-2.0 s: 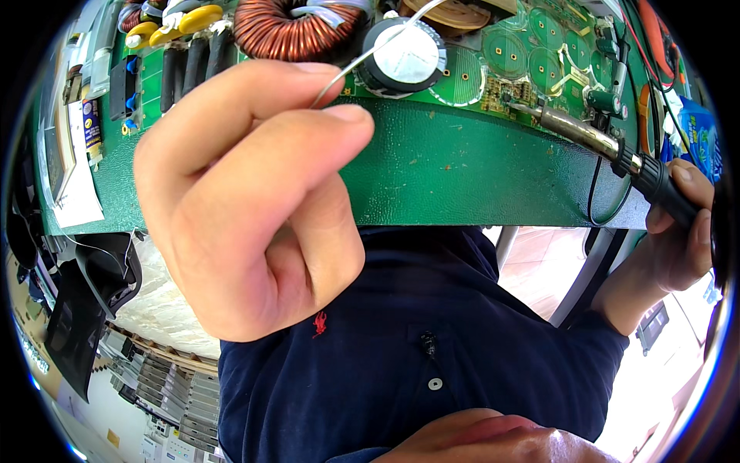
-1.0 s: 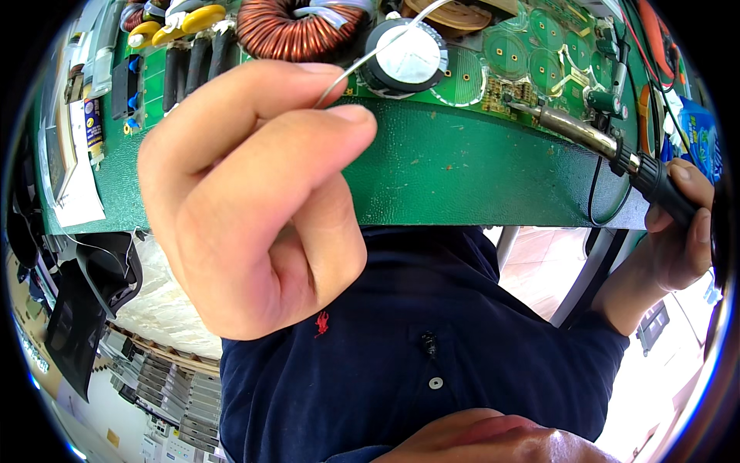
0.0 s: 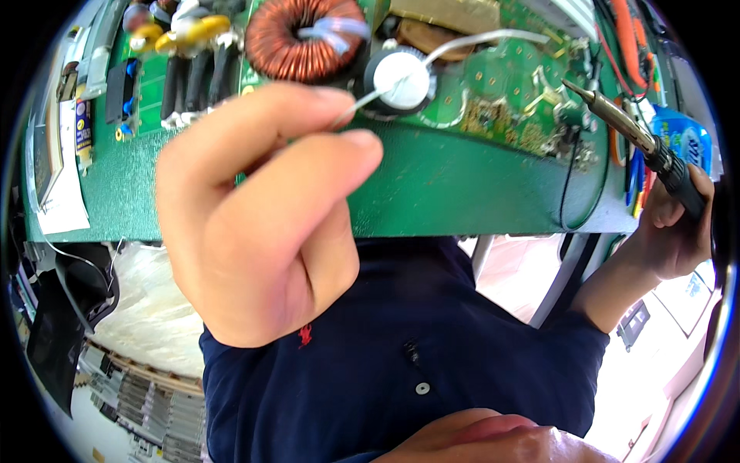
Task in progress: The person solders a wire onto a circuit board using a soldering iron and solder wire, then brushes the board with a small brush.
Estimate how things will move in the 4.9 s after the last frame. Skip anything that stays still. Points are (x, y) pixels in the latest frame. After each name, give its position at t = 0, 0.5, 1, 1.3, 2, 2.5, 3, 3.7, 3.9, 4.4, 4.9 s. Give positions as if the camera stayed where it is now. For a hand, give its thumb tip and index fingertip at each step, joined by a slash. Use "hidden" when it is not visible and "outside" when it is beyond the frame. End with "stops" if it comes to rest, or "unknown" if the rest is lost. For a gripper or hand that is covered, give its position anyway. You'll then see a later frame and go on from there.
soldering iron: (653, 148) hidden hidden hidden (608, 171) (598, 180) (596, 176) (605, 174) (599, 176) (594, 174) (634, 168)
solder wire: (382, 91) (393, 123) (397, 129) (395, 121) (373, 67) (355, 73) (359, 78) (362, 85) (364, 86) (366, 83) (372, 88)
left hand: (306, 140)/(339, 141) (332, 161)/(354, 142) (333, 164)/(355, 146) (333, 158)/(354, 139) (303, 135)/(319, 108) (313, 148)/(310, 115) (324, 148)/(317, 114) (327, 150)/(332, 121) (331, 149)/(337, 119) (321, 148)/(331, 114) (326, 149)/(331, 121)

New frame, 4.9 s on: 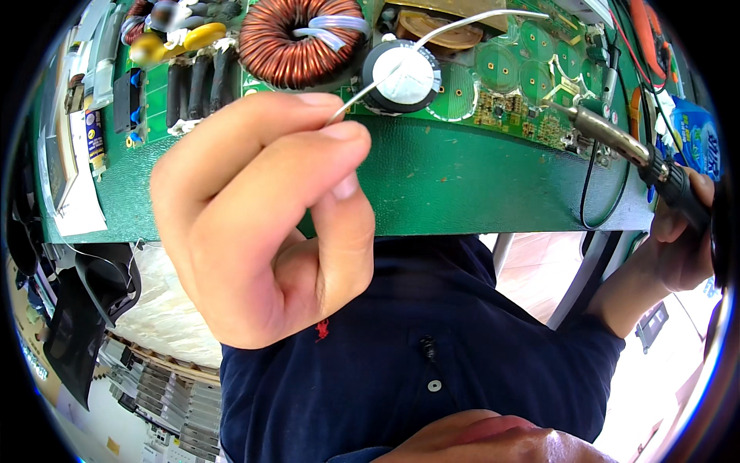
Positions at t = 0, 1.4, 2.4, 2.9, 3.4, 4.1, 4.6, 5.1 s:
soldering iron: (657, 167) hidden hidden (656, 173) (627, 178) (624, 175) (622, 175) (633, 175)
solder wire: (372, 87) (397, 101) (379, 94) (324, 75) (317, 78) (333, 65) (338, 66) (342, 65)
left hand: (329, 152)/(328, 126) (341, 156)/(352, 129) (313, 152)/(332, 133) (275, 133)/(297, 92) (263, 144)/(268, 109) (278, 138)/(294, 103) (278, 138)/(301, 104) (281, 139)/(305, 105)

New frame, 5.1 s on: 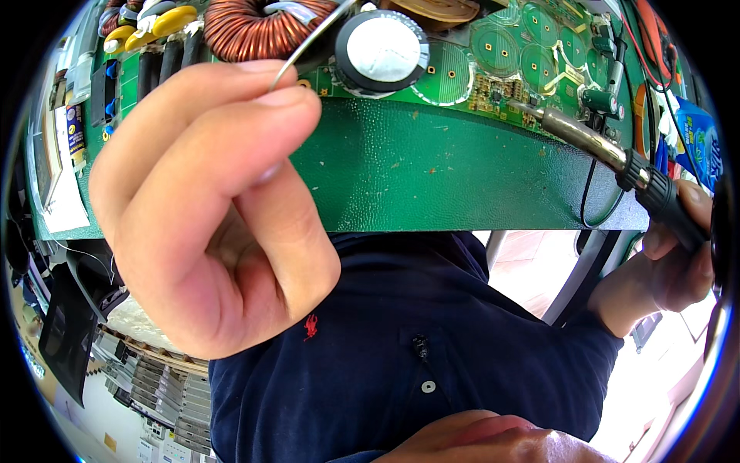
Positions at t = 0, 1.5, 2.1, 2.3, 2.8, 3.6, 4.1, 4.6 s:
soldering iron: (637, 174) (626, 172) (642, 175) (664, 174) (628, 172) (621, 185) stops
solder wire: (310, 39) hidden (325, 45) (324, 46) hidden hidden hidden (330, 50)
right hand: (708, 274)/(687, 177) (705, 265)/(676, 173) (714, 258)/(685, 176) unknown

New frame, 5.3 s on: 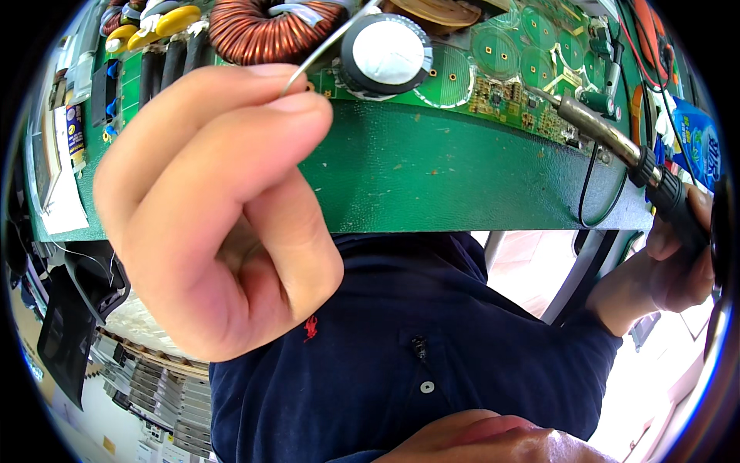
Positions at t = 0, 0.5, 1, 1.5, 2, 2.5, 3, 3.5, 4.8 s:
soldering iron: (650, 172) (692, 128) (694, 112) hidden hidden hidden hidden hidden (662, 59)
solder wire: (320, 50) (311, 44) (306, 35) (333, 39) (320, 44) (332, 40) (330, 31) outside (445, 25)
left hand: (253, 130)/(277, 91) (251, 131)/(276, 100) (238, 130)/(267, 93) (293, 149)/(271, 105) (307, 160)/(264, 106) (322, 160)/(274, 98) (318, 150)/(274, 98) (299, 127)/(266, 63) (297, 116)/(311, 81)

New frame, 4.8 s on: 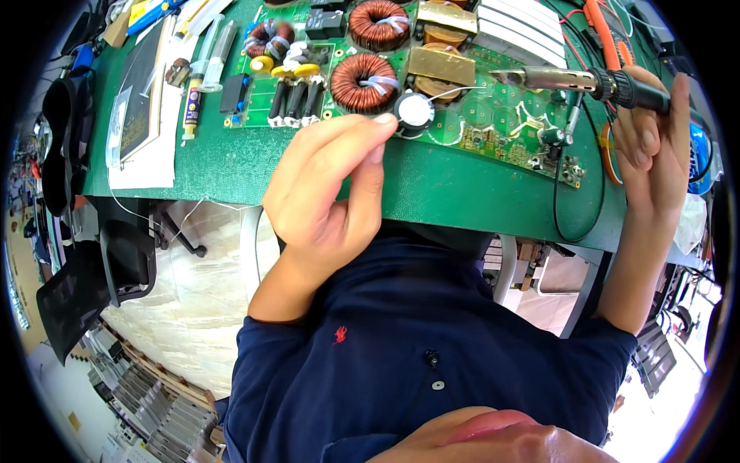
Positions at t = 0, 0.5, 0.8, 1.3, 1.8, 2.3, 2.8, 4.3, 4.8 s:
soldering iron: (606, 84) (599, 87) (600, 87) (599, 88) (600, 88) (601, 94) (605, 111) hidden hidden
solder wire: (434, 97) (432, 103) (432, 102) (430, 102) (428, 99) (430, 103) (434, 121) (392, 81) (392, 66)
left hand: (369, 135)/(380, 117) (371, 134)/(385, 116) (371, 134)/(384, 116) (379, 139)/(387, 118) (371, 133)/(384, 115) (374, 133)/(385, 115) (377, 141)/(391, 125) (361, 133)/(369, 108) (383, 152)/(362, 94)
right hand: (671, 86)/(619, 64) (662, 84)/(610, 65) (661, 84)/(611, 65) (661, 77)/(608, 53) (661, 77)/(609, 52) (660, 85)/(612, 63) (665, 97)/(622, 80) unknown

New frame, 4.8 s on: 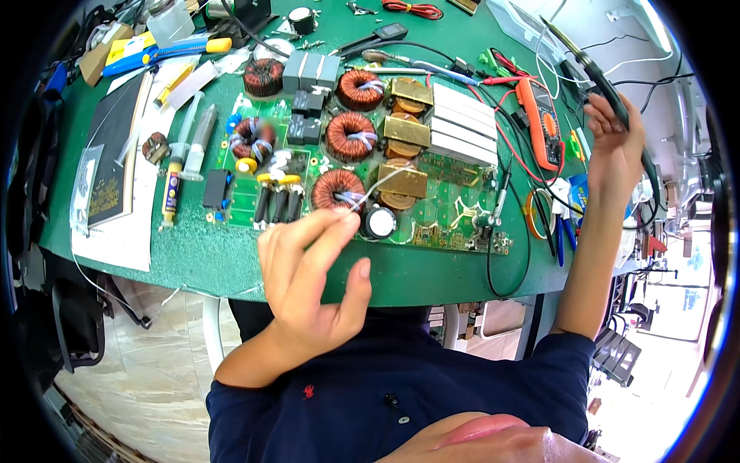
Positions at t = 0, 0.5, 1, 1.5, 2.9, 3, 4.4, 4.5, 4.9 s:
soldering iron: (593, 72) outside outside outside hidden hidden hidden hidden hidden
solder wire: (370, 190) (368, 180) (363, 202) (362, 194) (357, 155) (353, 158) (343, 162) (346, 159) (358, 152)
left hand: (359, 258)/(350, 218) (369, 270)/(338, 207) (368, 276)/(337, 223) (368, 265)/(336, 219) (370, 234)/(349, 176) (370, 233)/(349, 176) (376, 240)/(342, 170) (376, 244)/(344, 173) (381, 254)/(349, 181)
right hand: (633, 111)/(613, 91) outside outside outside (515, 207)/(506, 194) (516, 205)/(509, 194) (517, 196)/(512, 176) stops

